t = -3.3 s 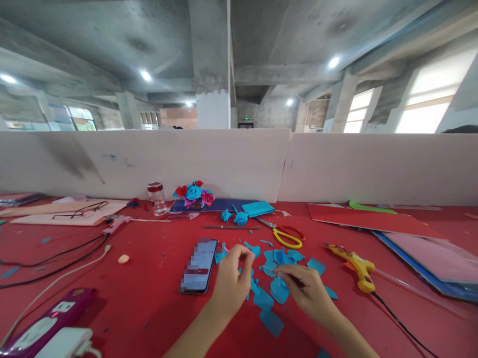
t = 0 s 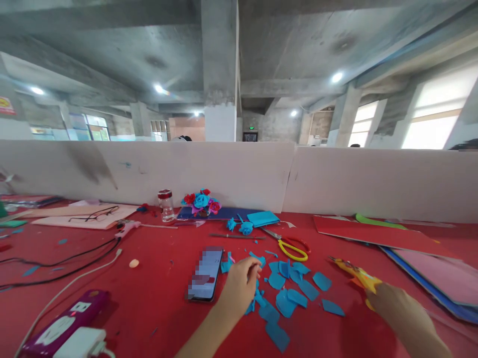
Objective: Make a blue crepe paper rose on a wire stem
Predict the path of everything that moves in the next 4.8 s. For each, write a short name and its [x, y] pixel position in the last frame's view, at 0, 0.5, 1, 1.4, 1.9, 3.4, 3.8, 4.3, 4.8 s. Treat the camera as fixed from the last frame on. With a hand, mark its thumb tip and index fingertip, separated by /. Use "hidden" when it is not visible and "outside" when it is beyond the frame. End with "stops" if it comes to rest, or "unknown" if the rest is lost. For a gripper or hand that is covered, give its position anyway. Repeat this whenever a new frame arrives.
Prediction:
yellow hot glue gun: hidden [349, 257] [335, 271] [321, 284] [322, 285] stops
thin wire stem: [259, 276] [252, 265] [257, 266] [264, 274] [267, 277] [268, 278] [268, 277] [273, 278] [273, 277]
left hand: [256, 266]/[264, 269] [250, 269]/[261, 264] [251, 271]/[262, 271] [259, 276]/[266, 277] [263, 277]/[269, 278] [263, 278]/[270, 281] [265, 279]/[270, 279] [266, 284]/[273, 281] [263, 285]/[274, 276]

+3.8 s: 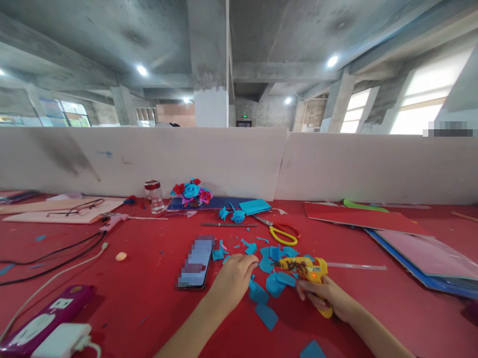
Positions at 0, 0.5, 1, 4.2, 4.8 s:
yellow hot glue gun: [311, 268] [310, 269] [308, 270] [366, 273] [367, 273]
thin wire stem: [258, 263] [263, 263] [263, 262] [243, 275] [243, 270]
left hand: [255, 265]/[260, 264] [256, 269]/[263, 266] [253, 270]/[264, 261] [242, 274]/[243, 280] [239, 264]/[243, 277]
right hand: [297, 279]/[304, 297] [297, 282]/[303, 299] [297, 282]/[303, 298] [374, 285]/[386, 284] [374, 286]/[380, 284]

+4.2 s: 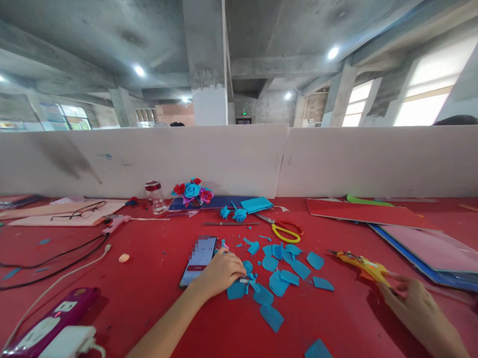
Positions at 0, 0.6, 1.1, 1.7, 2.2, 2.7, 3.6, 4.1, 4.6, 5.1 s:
thin wire stem: [246, 273] [246, 268] [253, 262] [255, 265] [256, 267] [257, 267] [258, 267] [259, 270] [261, 271] [265, 273]
blue crepe paper petal: [289, 277] [289, 277] [287, 276] [267, 265] [268, 267] [269, 268] [270, 269] [272, 272] [275, 272] [276, 273]
left hand: [245, 273]/[246, 279] [242, 262]/[245, 276] [249, 263]/[254, 264] [250, 268]/[254, 270] [249, 271]/[253, 274] [249, 270]/[254, 274] [250, 269]/[254, 273] [252, 271]/[256, 274] [254, 273]/[257, 276] [254, 278]/[257, 278]
right hand: [380, 281]/[393, 280] [380, 283]/[386, 280] [294, 272]/[291, 274] [271, 268]/[267, 265] [272, 268]/[267, 266] [273, 266]/[269, 264] [274, 268]/[271, 266] [270, 274]/[268, 270] [270, 273]/[271, 274] [271, 273]/[274, 274]

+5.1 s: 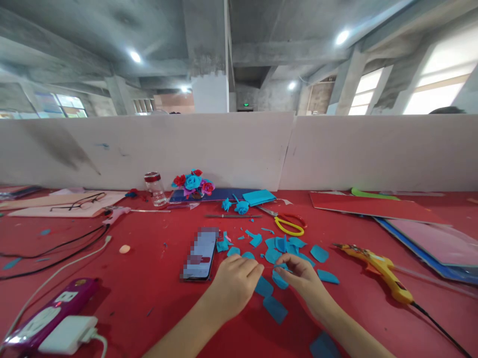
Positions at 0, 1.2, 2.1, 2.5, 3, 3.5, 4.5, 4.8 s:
thin wire stem: [269, 266] [268, 267] [270, 269] [272, 275] [274, 278] [274, 279] [270, 268] [268, 268]
blue crepe paper petal: [280, 266] [280, 267] [281, 268] [279, 272] [259, 269] [258, 269] hidden hidden
left hand: [257, 271]/[261, 271] [255, 272]/[259, 270] [257, 275]/[262, 272] [260, 280]/[267, 275] [262, 285]/[269, 277] [262, 286]/[271, 279] [254, 278]/[264, 273] [252, 277]/[262, 270]
right hand: [275, 267]/[279, 268] [279, 270]/[278, 267] [283, 270]/[282, 271] [280, 273]/[282, 278] [279, 274]/[284, 281] [282, 273]/[285, 273] [286, 272]/[285, 273] [287, 268]/[289, 273]

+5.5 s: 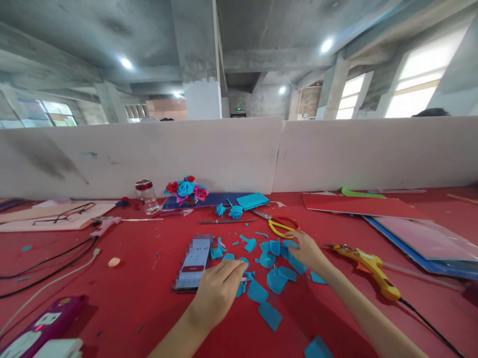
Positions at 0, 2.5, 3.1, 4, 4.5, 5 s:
yellow hot glue gun: [370, 263] [329, 225] [309, 258] [300, 270] [301, 270] [305, 270]
thin wire stem: [249, 265] [238, 257] [242, 259] [246, 261] [246, 260] [241, 261]
left hand: [239, 273]/[248, 266] [233, 260]/[239, 263] [233, 264]/[243, 263] [234, 266]/[245, 261] [233, 266]/[244, 262] [237, 261]/[243, 263]
right hand: [293, 245]/[287, 238] [315, 237]/[314, 246] [295, 272]/[295, 273] [286, 279]/[283, 275] [286, 279]/[282, 272] [288, 277]/[286, 273]

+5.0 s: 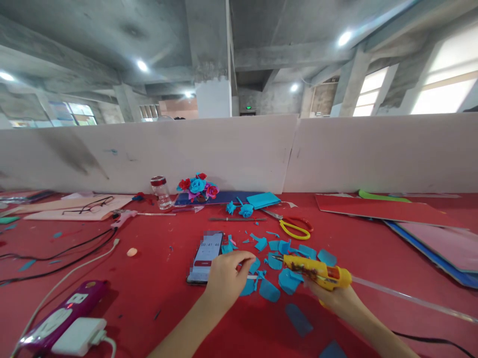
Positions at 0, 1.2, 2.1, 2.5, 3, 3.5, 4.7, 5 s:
yellow hot glue gun: [323, 272] [321, 275] [322, 275] [324, 274] [363, 248] [382, 270] stops
thin wire stem: [254, 259] [255, 262] [255, 261] [254, 261] [239, 245] [235, 244] [225, 236] [225, 235]
blue crepe paper petal: [243, 264] [245, 265] [244, 265] [243, 264] [228, 250] [228, 250] [217, 243] [216, 243]
blue crepe paper petal: hidden hidden hidden hidden [301, 276] [301, 276] [286, 273] [282, 273]
left hand: [250, 258]/[256, 261] [254, 262]/[259, 264] [255, 262]/[259, 264] [254, 261]/[258, 263] [240, 245]/[242, 246] [236, 245]/[240, 246] [223, 237]/[227, 235] [223, 237]/[226, 235]
right hand: [302, 278]/[299, 274] [304, 283]/[301, 280] [306, 281]/[303, 281] [308, 280]/[307, 283] [344, 251]/[349, 260] unknown

